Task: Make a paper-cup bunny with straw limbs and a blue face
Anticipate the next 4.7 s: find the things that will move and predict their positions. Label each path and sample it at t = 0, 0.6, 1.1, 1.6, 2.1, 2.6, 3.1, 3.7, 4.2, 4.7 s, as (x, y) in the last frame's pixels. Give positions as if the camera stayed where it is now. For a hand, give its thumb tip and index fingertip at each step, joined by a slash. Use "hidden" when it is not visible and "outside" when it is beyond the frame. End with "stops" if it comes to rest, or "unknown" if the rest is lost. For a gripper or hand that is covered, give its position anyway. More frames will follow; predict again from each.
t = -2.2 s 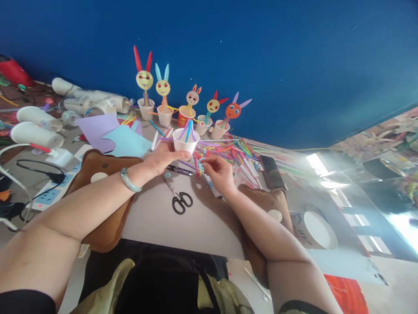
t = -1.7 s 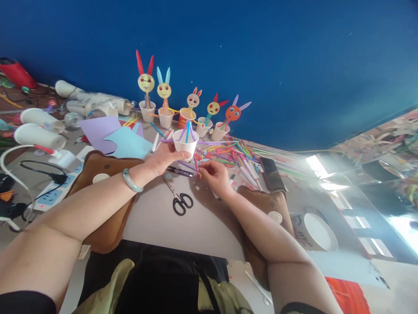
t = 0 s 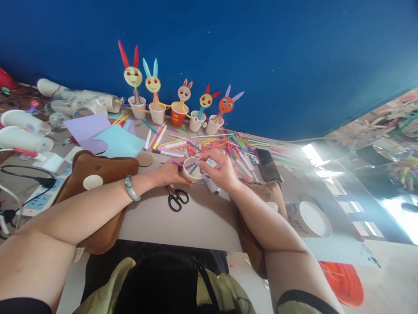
white paper cup with blue and purple straws: (192, 169) (189, 169) (191, 167) (190, 168) (189, 168) (187, 165) (188, 164) (187, 176) (187, 166) (185, 166)
left hand: (194, 186)/(196, 172) (191, 164)/(192, 158) (186, 173)/(190, 155) (186, 172)/(187, 163) (182, 165)/(181, 165) (177, 159)/(181, 160) (175, 161)/(182, 163) (169, 174)/(171, 177) (173, 163)/(176, 165) (167, 138)/(172, 141)
right hand: (195, 159)/(199, 164) (194, 164)/(192, 157) (197, 164)/(194, 154) (192, 163)/(190, 159) (192, 162)/(189, 154) (188, 166)/(193, 147) (189, 171)/(195, 141) (192, 183)/(184, 155) (190, 173)/(189, 145) (220, 146)/(218, 137)

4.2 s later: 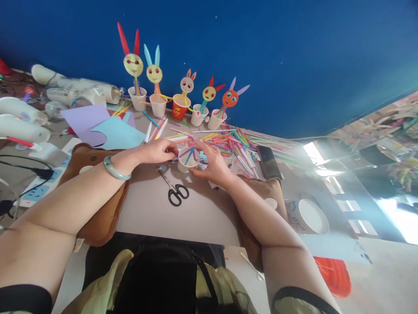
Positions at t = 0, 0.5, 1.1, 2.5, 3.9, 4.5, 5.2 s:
blue paper bunny face with red ears: (203, 158) (203, 158) (203, 158) (203, 158) (155, 214) (156, 202) (96, 220)
left hand: (174, 158)/(176, 159) (168, 132)/(173, 135) (173, 108)/(178, 109) (171, 230)/(176, 229) (159, 221)/(159, 214) (154, 217)/(147, 205) (95, 227)/(90, 232)
right hand: (191, 168)/(191, 139) (223, 141)/(222, 132) (218, 151)/(215, 149) unknown

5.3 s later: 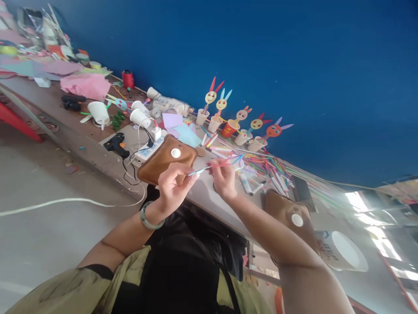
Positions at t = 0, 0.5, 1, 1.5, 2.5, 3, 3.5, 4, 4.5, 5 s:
blue paper bunny face with red ears: (202, 170) (197, 209) (191, 209) (192, 157) (205, 163) (219, 149) (235, 140) (239, 146) (242, 148) (241, 150)
black hot glue gun: (116, 144) (114, 142) (116, 122) (244, 169) (220, 201) (247, 200) (256, 178) (255, 175) (254, 172) (252, 172)
left hand: (197, 175)/(193, 175) (192, 209)/(186, 206) (179, 204)/(176, 203) (190, 164)/(185, 160) (202, 168)/(195, 166) (216, 153)/(212, 155) (235, 142)/(236, 142) (232, 146)/(232, 147) stops
right hand: (212, 160)/(205, 166) (116, 154)/(124, 154) (119, 136)/(120, 124) (226, 175)/(227, 176) (214, 207)/(215, 200) (234, 203)/(232, 200) (247, 181)/(242, 183) unknown

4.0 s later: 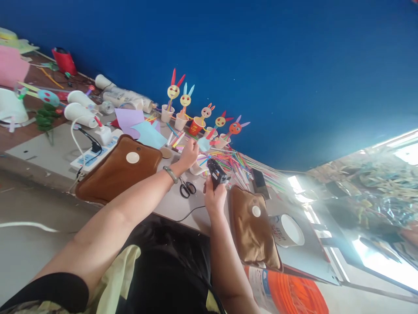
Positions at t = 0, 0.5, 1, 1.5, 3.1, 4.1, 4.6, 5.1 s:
blue paper bunny face with red ears: (204, 144) (206, 146) (206, 148) (205, 147) (205, 148) (218, 126) (225, 172) (230, 160)
black hot glue gun: (218, 175) (216, 172) (214, 171) (214, 171) hidden (221, 196) (213, 200) (213, 200)
left hand: (196, 145)/(197, 146) (198, 146)/(200, 147) (197, 146)/(200, 146) (198, 146)/(200, 146) (198, 146)/(200, 147) (210, 132)/(213, 134) (225, 175)/(222, 179) (209, 162)/(205, 148)

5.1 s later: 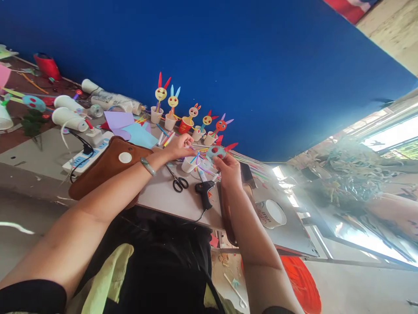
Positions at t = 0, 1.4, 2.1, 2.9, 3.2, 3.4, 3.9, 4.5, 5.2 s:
blue paper bunny face with red ears: (216, 153) (196, 148) stops
left hand: (198, 156)/(194, 145) (195, 164)/(195, 156) (195, 155)/(193, 150) (199, 155)/(195, 151) unknown
right hand: (213, 157)/(216, 160) (194, 149)/(200, 152) (196, 150)/(199, 152) (198, 150)/(200, 153) (199, 150)/(202, 155) (199, 150)/(202, 155) (198, 150)/(200, 154) (198, 150)/(199, 154) (192, 158)/(197, 152)

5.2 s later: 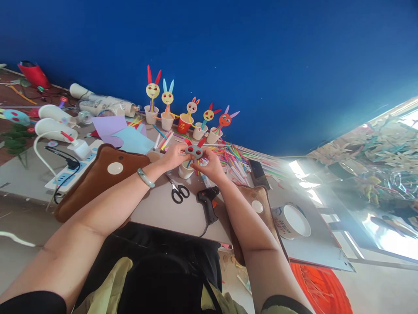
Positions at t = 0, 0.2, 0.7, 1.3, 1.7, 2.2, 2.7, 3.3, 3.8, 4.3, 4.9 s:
left hand: (198, 157)/(194, 156) (198, 158)/(193, 156) (197, 158)/(194, 156) (195, 150)/(190, 156) (196, 157)/(192, 155) (195, 161)/(196, 158) (195, 162)/(195, 157) (197, 162)/(194, 155) (192, 143)/(188, 144) (194, 153)/(193, 140) (193, 163)/(194, 159)
right hand: (191, 163)/(196, 155) (191, 163)/(196, 155) (192, 163)/(195, 156) (191, 160)/(194, 157) (191, 160)/(195, 154) (200, 149)/(202, 149) (187, 171)/(196, 142) (186, 172)/(195, 143) (186, 173)/(193, 143) (185, 172)/(195, 143) (184, 173)/(190, 148)

